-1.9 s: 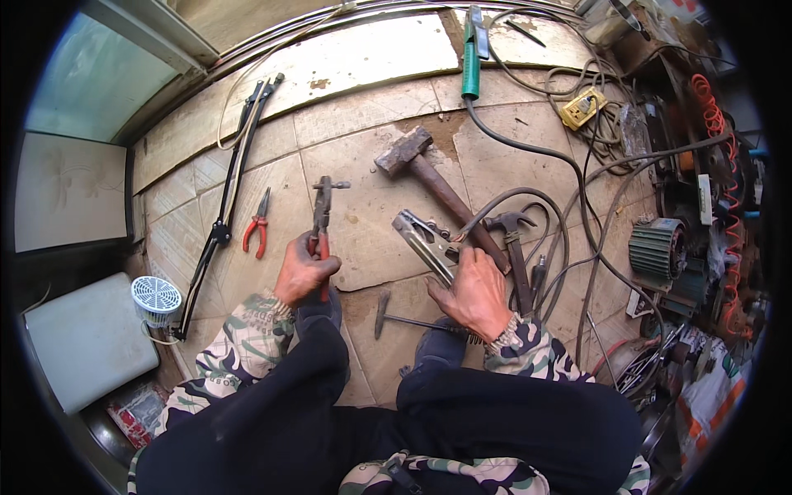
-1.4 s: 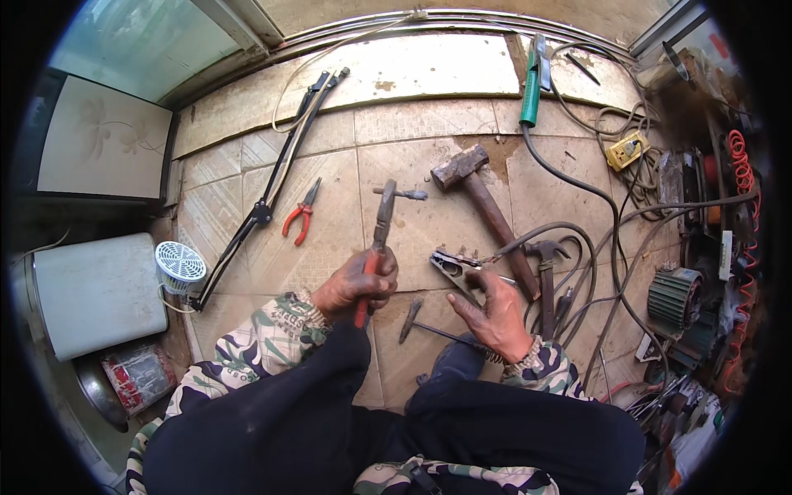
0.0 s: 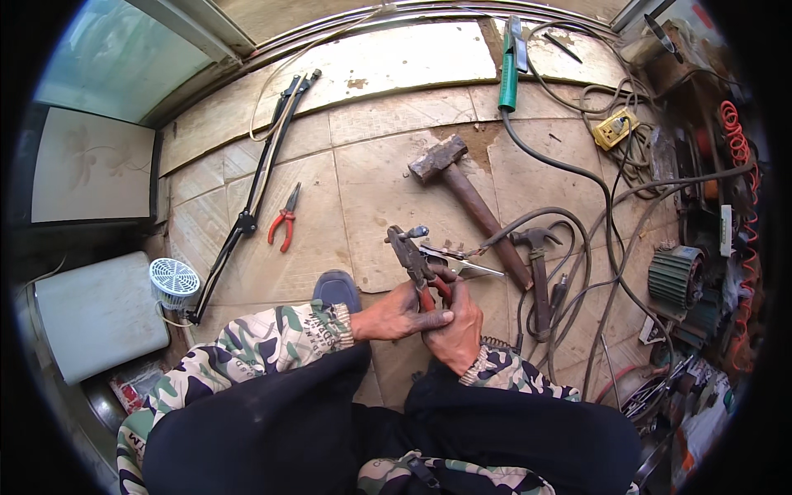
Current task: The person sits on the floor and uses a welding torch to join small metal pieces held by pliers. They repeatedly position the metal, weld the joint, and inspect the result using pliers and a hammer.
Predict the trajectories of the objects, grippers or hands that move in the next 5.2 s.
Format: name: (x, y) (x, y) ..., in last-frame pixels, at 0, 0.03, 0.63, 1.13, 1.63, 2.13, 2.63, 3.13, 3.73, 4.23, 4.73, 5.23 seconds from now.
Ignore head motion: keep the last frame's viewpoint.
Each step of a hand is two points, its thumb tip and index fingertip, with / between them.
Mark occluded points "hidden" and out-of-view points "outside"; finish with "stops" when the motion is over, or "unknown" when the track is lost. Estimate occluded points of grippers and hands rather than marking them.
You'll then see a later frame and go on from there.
red-handled combination pliers: (418, 270) (417, 268) (402, 257) (408, 257) (395, 247) (383, 217) (389, 192) (403, 192) (403, 190) (404, 190) (403, 188) (393, 183)
small welded metal piece: (411, 234) (412, 231) (373, 213) (391, 213) (396, 192) (403, 174) (409, 153) (423, 158) (422, 157) (424, 156) (429, 157) (433, 165)
chipping hammer with spring handle: (488, 343) (488, 343) hidden hidden hidden (438, 331) (506, 253) (470, 199) (449, 202) (458, 196) (463, 198) (471, 202)
left hand: (453, 320)/(456, 285) (453, 319)/(456, 284) (425, 276)/(445, 280) (433, 276)/(447, 282) (422, 257)/(426, 265) (394, 230)/(391, 238) (400, 212)/(397, 216) (406, 214)/(398, 217) (405, 212)/(389, 211) (406, 213)/(388, 212) (401, 210)/(385, 206) (382, 197)/(374, 182)
right hand: (423, 298)/(441, 271) (422, 299)/(441, 273) (403, 315)/(434, 274) (408, 315)/(440, 275) (409, 313)/(426, 289) (449, 346)/(471, 336) (486, 305)/(483, 297) (465, 233)/(465, 247) (449, 237)/(456, 251) (451, 236)/(457, 251) (454, 236)/(459, 252) (467, 238)/(465, 256)

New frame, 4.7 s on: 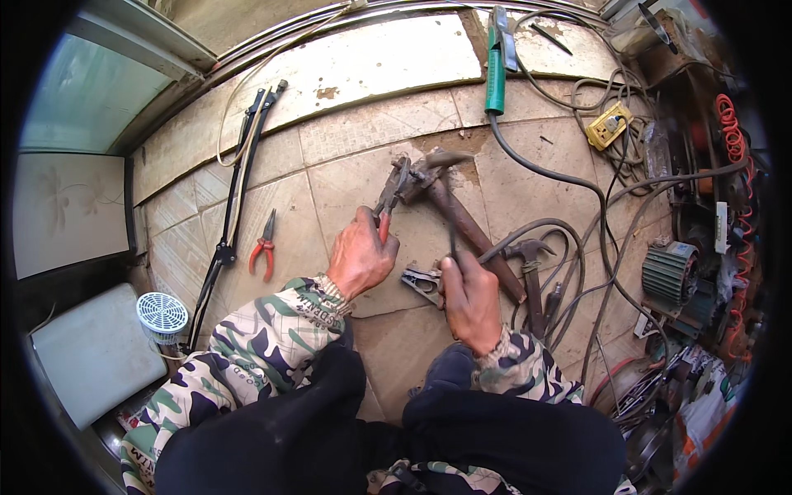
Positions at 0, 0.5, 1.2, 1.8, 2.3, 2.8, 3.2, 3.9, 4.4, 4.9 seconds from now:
red-handled combination pliers: (385, 208) (374, 203) (376, 187) (368, 187) (369, 185) (367, 189) (377, 202) (385, 207) stops
small welded metal piece: (411, 172) (415, 179) (419, 189) (411, 192) (414, 189) (410, 174) (401, 161) (401, 164) stops
chipping hammer with spring handle: (450, 224) (458, 228) (460, 231) (452, 227) (456, 217) (472, 212) (452, 215) (444, 215) (444, 214) (442, 220)
left hand: (384, 232)/(367, 228) (363, 219)/(353, 204) (351, 178)/(350, 172) (353, 181)/(344, 171) (354, 182)/(345, 173) (350, 202)/(342, 189) (394, 211)/(379, 228) (402, 200)/(389, 229) (406, 217)/(388, 232) (391, 233)/(393, 229)
right hand: (442, 262)/(448, 277) (456, 263)/(456, 280) (463, 269)/(467, 284) (457, 264)/(469, 275) (458, 259)/(469, 272) (465, 250)/(467, 266) (452, 255)/(459, 269) (448, 255)/(456, 267) (448, 251)/(457, 264) (443, 257)/(453, 272)

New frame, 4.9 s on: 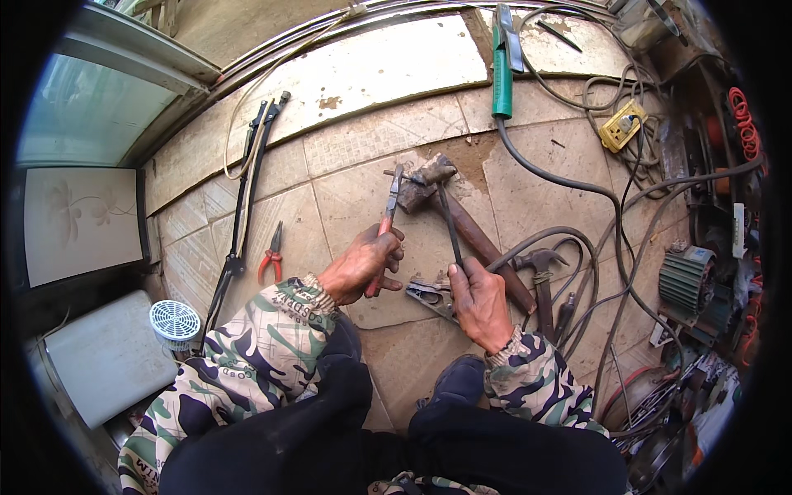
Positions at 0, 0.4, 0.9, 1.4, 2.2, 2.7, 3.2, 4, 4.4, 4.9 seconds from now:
red-handled combination pliers: (387, 219) (386, 219) (386, 221) (384, 217) (371, 197) (371, 190) (371, 191) (348, 229) (340, 214) (353, 261)
small welded metal piece: (408, 176) (409, 178) (415, 183) (417, 181) (417, 191) (412, 201) (410, 202) (400, 230) (368, 167) (367, 202)
chipping hammer with spring handle: (450, 230) (452, 236) (454, 232) (464, 236) (463, 238) (462, 241) (451, 245) (484, 255) (480, 277) (481, 285)
left hand: (398, 243)/(402, 238) (391, 246)/(384, 241) (383, 239)/(372, 231) (379, 234)/(367, 223) (354, 202)/(350, 180) (356, 187)/(350, 165) (350, 180)/(347, 168) (349, 218)/(332, 206) (354, 239)/(338, 231) (375, 309)/(366, 282)
right hand: (452, 269)/(462, 283) (450, 273)/(461, 288) (449, 274)/(457, 288) (452, 277)/(458, 290) (459, 279)/(466, 293) (460, 285)/(469, 292) (456, 282)/(466, 288) (472, 292)/(471, 300) (470, 308)/(464, 322) (468, 317)/(465, 332)

